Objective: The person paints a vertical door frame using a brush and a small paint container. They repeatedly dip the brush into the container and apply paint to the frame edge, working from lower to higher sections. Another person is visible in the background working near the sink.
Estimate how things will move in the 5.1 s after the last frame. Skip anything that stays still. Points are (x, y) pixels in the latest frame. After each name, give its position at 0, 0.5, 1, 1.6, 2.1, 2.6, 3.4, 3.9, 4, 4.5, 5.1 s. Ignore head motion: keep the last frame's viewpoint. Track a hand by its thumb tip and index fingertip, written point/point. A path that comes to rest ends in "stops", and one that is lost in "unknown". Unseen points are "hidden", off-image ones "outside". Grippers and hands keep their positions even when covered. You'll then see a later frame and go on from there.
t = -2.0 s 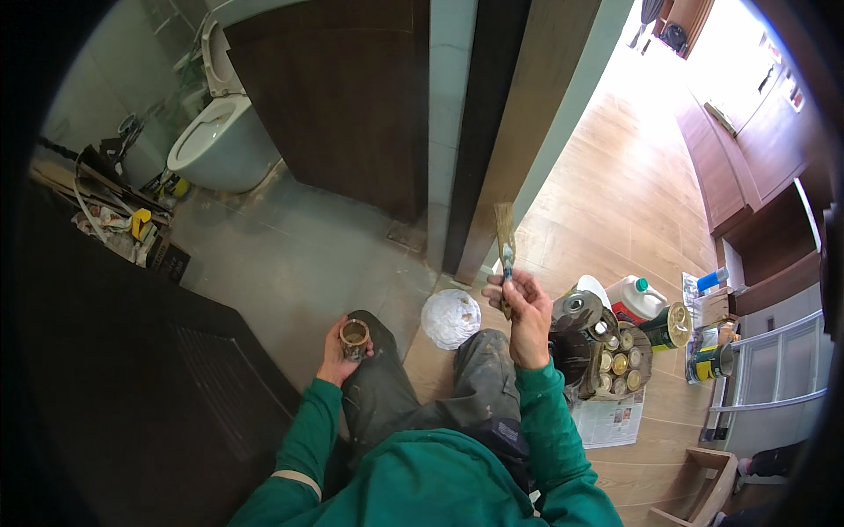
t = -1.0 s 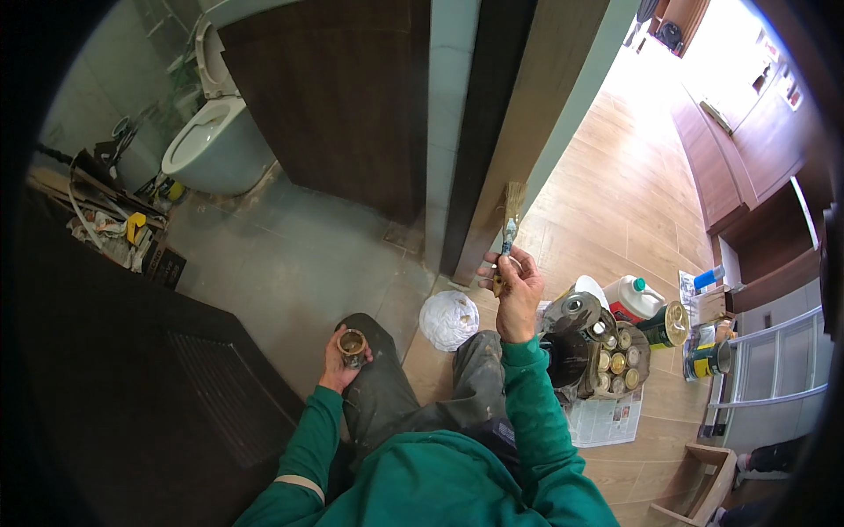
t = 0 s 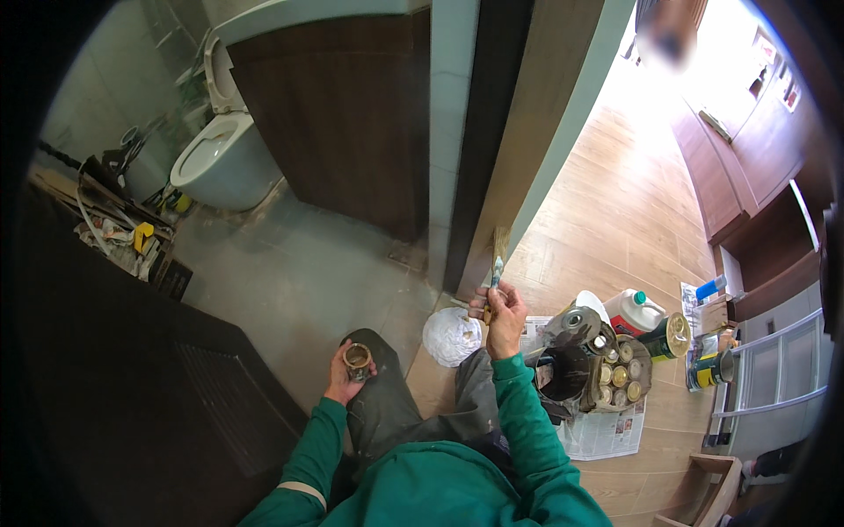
paintbrush with yellow handle: (497, 271) (507, 255) (515, 310) (563, 346) (509, 351) (483, 345) (541, 356) (561, 358) (609, 324) (587, 99) (588, 94)
small glass jar of brown paint: (356, 361) (363, 358) (381, 327) (434, 308) (451, 323) (458, 327) (453, 306) (420, 303) (409, 317) (372, 347) (373, 356)
left hand: (345, 339)/(364, 351) (348, 337)/(369, 346) (364, 309)/(388, 313) (405, 279)/(427, 290) (425, 287)/(444, 303) (432, 288)/(452, 304) (430, 280)/(451, 290) (402, 275)/(423, 287) (394, 288)/(413, 300) (365, 332)/(379, 338) (365, 339)/(377, 346)
right hand: (493, 288)/(493, 280) (502, 282)/(503, 270) (523, 331)/(519, 321) (612, 359)/(595, 340) (533, 360)/(531, 350) (497, 353)/(496, 340) (579, 364)/(566, 354) (597, 375)/(588, 350) (623, 355)/(627, 320) (580, 142)/(603, 108) (572, 132)/(603, 103)

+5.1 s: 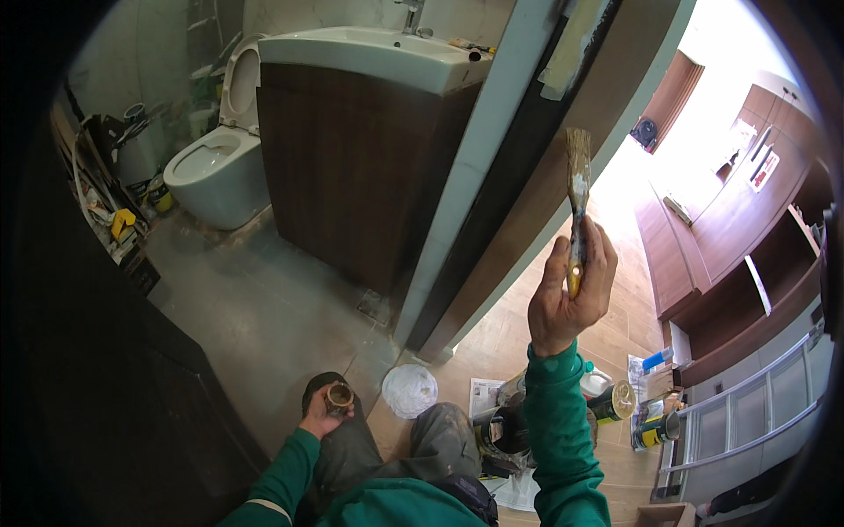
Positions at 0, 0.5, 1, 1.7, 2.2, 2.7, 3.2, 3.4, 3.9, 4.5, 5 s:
paintbrush with yellow handle: (578, 212) (563, 212) (541, 243) (515, 272) (571, 293) (649, 226) (568, 201) (559, 202) (558, 207) (518, 258) (493, 297)
right hand: (561, 238)/(587, 219) (550, 236)/(572, 218) (529, 266)/(549, 249) (505, 296)/(522, 280) (581, 320)/(591, 299) (674, 253)/(658, 226) (574, 230)/(570, 213) (564, 230)/(561, 216) (560, 232)/(557, 217) (521, 281)/(520, 267) (498, 318)/(496, 307)

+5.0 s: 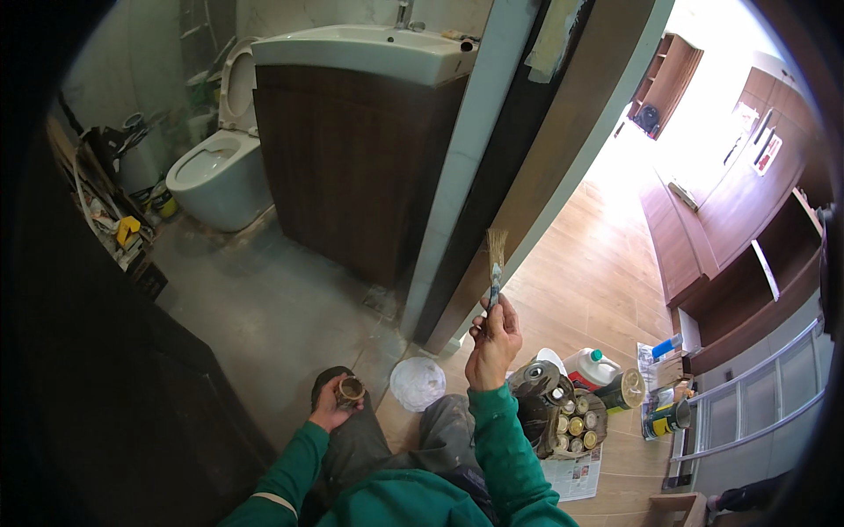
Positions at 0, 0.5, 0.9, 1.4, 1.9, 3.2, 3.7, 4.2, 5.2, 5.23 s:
paintbrush with yellow handle: (494, 286) (536, 367) (515, 377) (479, 375) (495, 391) (524, 349) (556, 198) (544, 214) (518, 253) (514, 261)
small glass jar of brown paint: (350, 393) (401, 353) (429, 361) (434, 361) (431, 352) (387, 338) (332, 388) (331, 390) stops
left hand: (341, 373)/(355, 382) (379, 335)/(401, 340) (414, 330)/(433, 347) (420, 330)/(434, 348) (413, 332)/(429, 338) (370, 313)/(396, 324) (323, 368)/(343, 381) (322, 372)/(341, 386) stops
right hand: (499, 307)/(497, 295) (541, 384)/(548, 368) (541, 395)/(535, 375) (507, 393)/(498, 377) (526, 420)/(505, 390) (533, 370)/(526, 356) (553, 221)/(548, 207) (544, 231)/(539, 220) (516, 269)/(513, 259) (510, 278)/(508, 269)

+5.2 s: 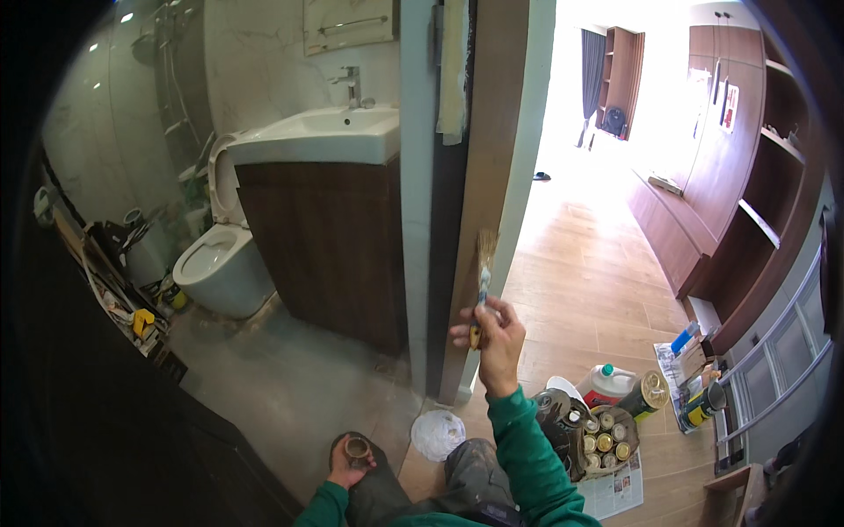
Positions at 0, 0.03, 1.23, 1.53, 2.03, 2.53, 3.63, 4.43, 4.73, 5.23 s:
paintbrush with yellow handle: (483, 289) (482, 296) (486, 226) (480, 269) (470, 323) (480, 282) (493, 230) (476, 319) (485, 292) (483, 278)
right hand: (482, 304)/(482, 295) (479, 313)/(480, 305) (474, 244)/(481, 232) (469, 284)/(474, 274) (462, 340)/(467, 330) (470, 300)/(474, 291) (499, 248)/(479, 239) (477, 330)/(466, 327) (488, 309)/(471, 304) (485, 290)/(471, 285)

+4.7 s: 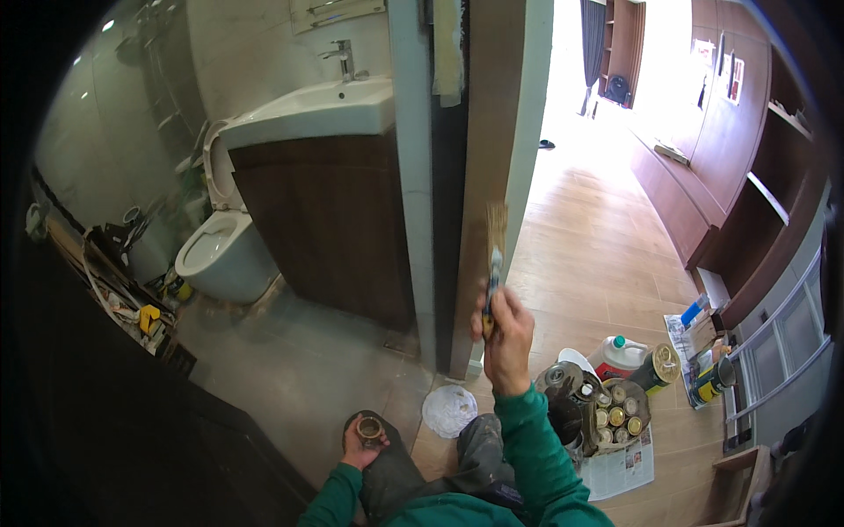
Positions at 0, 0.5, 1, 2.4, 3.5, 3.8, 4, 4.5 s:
paintbrush with yellow handle: (494, 273) (492, 257) (485, 329) (477, 351) (516, 360) (545, 365) (568, 355) (493, 357)
small glass jar of brown paint: (369, 431) (367, 431) (369, 433) (340, 388) (399, 405) (397, 379) (394, 361) (407, 351)
left hand: (357, 414)/(376, 423) (356, 416)/(375, 425) (358, 415)/(376, 425) (328, 363)/(352, 378) (382, 382)/(409, 392) (380, 352)/(404, 367) (376, 336)/(396, 354) (405, 324)/(422, 339)
right hand: (499, 291)/(480, 285) (494, 269)/(479, 265) (489, 340)/(475, 336) (481, 361)/(470, 357) (525, 378)/(515, 364) (566, 370)/(554, 361) (594, 360)/(580, 354) (507, 359)/(503, 352)

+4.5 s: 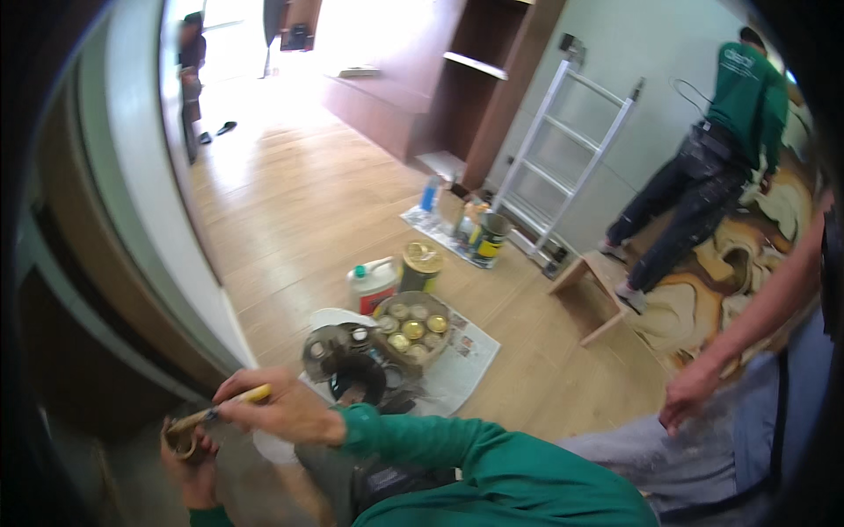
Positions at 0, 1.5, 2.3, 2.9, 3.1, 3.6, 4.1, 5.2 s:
paintbrush with yellow handle: (215, 412) hidden hidden hidden hidden (536, 31) (470, 269) (527, 151)
small glass jar of brown paint: (186, 439) hidden hidden hidden hidden (335, 134) (813, 254) (659, 109)

